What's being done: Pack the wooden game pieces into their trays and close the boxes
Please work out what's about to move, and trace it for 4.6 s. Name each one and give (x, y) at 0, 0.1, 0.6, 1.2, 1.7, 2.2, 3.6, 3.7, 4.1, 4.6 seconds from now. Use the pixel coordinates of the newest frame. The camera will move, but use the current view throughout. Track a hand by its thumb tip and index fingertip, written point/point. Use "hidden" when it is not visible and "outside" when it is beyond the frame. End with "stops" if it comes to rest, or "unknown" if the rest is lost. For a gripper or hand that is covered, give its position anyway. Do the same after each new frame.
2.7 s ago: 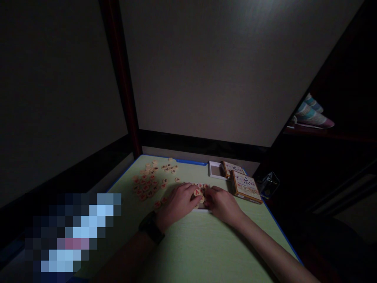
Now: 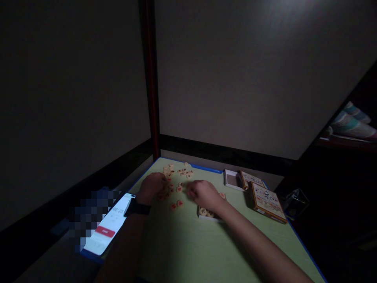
round wooden game piece: hidden hidden hidden (211, 189) (218, 214) (217, 215) hidden hidden hidden hidden
round wooden game piece: hidden hidden hidden hidden (173, 172) (182, 172) (211, 212) (210, 213) hidden hidden
left hand: (163, 183)/(166, 183) (164, 183)/(166, 184) (166, 183)/(166, 186) (166, 182)/(165, 184) (173, 172)/(173, 175) (182, 175)/(183, 174) (210, 213)/(212, 216) (211, 215)/(211, 218) (206, 212)/(209, 215) (182, 185)/(183, 189)
right hand: (191, 193)/(188, 194) (183, 191)/(181, 190) (181, 193)/(178, 191) (212, 193)/(209, 193) (223, 220)/(218, 221) (220, 221)/(215, 227) (224, 215)/(222, 216) (225, 216)/(221, 218) (229, 216)/(222, 217) (227, 200)/(224, 203)

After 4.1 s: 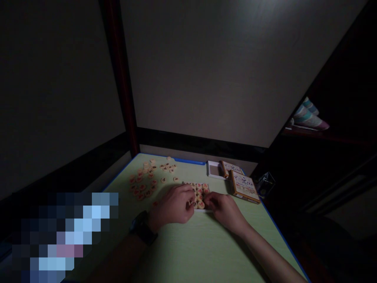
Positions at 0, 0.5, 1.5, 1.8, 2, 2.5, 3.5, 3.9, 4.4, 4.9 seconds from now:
round wooden piece with red marking: (155, 204) (155, 204) (152, 198) (163, 189) (189, 187) (198, 191) (200, 195) (201, 197) (208, 201) (209, 203)
round wooden piece with red marking: (163, 199) (163, 199) (162, 201) (179, 196) (206, 196) hidden hidden hidden hidden hidden
left hand: (190, 204)/(193, 207) (164, 180)/(166, 184) (152, 196)/(152, 202) (164, 191)/(162, 196) (189, 190)/(189, 192) (197, 194)/(200, 192) (199, 199)/(201, 199) (201, 201)/(203, 198) (206, 207)/(207, 198) (193, 194)/(196, 196)
right hand: (212, 204)/(205, 207) (210, 190)/(208, 193) (163, 203)/(161, 202) (181, 199)/(178, 201) (209, 201)/(204, 203) (211, 208)/(207, 213) (214, 205)/(207, 207) (212, 199)/(207, 199) (206, 201)/(208, 197) (212, 205)/(206, 205)

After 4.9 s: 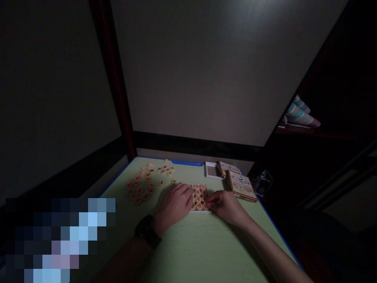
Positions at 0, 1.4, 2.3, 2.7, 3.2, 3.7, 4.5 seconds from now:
printed orange-edged box lid: (242, 186) (240, 183) (238, 184) (241, 183) (197, 188) (197, 193) (194, 198)
left hand: (191, 195)/(194, 197) (179, 193)/(185, 183) (181, 191)/(187, 185) (180, 186)/(183, 182) (182, 180)/(184, 181) (182, 187)/(183, 184) (185, 196)/(187, 193)
right hand: (210, 205)/(204, 206) (247, 177)/(249, 181) (243, 171)/(246, 182) (248, 169)/(246, 180) unknown

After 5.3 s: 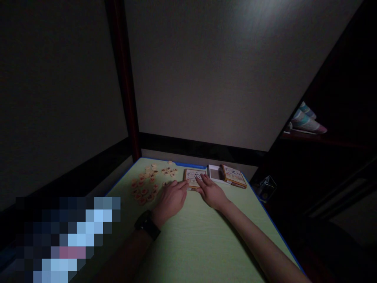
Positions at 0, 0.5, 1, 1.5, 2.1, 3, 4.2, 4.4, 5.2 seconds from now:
empty white tray: (215, 173) (215, 173) (215, 180) (212, 180) (202, 201) (195, 221) stops
printed orange-edged box lid: (234, 176) (234, 176) (240, 181) (232, 190) stops
left hand: (186, 191)/(190, 185) (187, 194)/(191, 187) (175, 185)/(175, 184) (175, 186)/(174, 187) (193, 202)/(195, 187) (140, 193)/(141, 193) (149, 174)/(153, 174) (151, 174)/(154, 174) (153, 174)/(157, 174)
right hand: (197, 189)/(196, 178) (220, 183)/(222, 180) (221, 189)/(221, 191) (217, 186)/(216, 189) (215, 198)/(209, 198) (205, 202)/(201, 202) (205, 206)/(199, 205) stops

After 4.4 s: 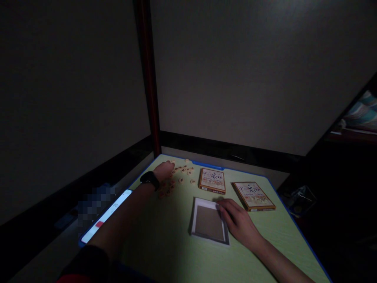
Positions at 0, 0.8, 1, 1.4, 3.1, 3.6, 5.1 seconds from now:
round wooden game piece: hidden (174, 169) (179, 167) (201, 181) (189, 185) (189, 188) hidden
left hand: (168, 170)/(172, 170) (170, 170)/(174, 171) (177, 171)/(180, 170) (203, 178)/(203, 176) unknown
right hand: (221, 208)/(215, 207) (220, 208)/(214, 207) (223, 204)/(218, 200) (198, 184)/(200, 179) (190, 187)/(189, 188) (190, 188)/(188, 184) (200, 175)/(195, 177)

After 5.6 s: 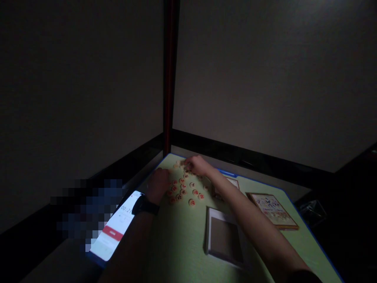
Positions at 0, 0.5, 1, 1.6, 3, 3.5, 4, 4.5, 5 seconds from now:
left hand: (166, 178)/(168, 177) (165, 178)/(168, 179) (166, 177)/(167, 179) (168, 177)/(170, 178) (168, 177)/(171, 177) (170, 178)/(170, 179) (166, 173)/(169, 174) (171, 174)/(172, 174) (175, 166)/(175, 160)
right hand: (190, 168)/(184, 166) (173, 168)/(172, 168) (178, 168)/(171, 167) (182, 172)/(176, 175) (182, 161)/(179, 159) (175, 166)/(177, 162) unknown

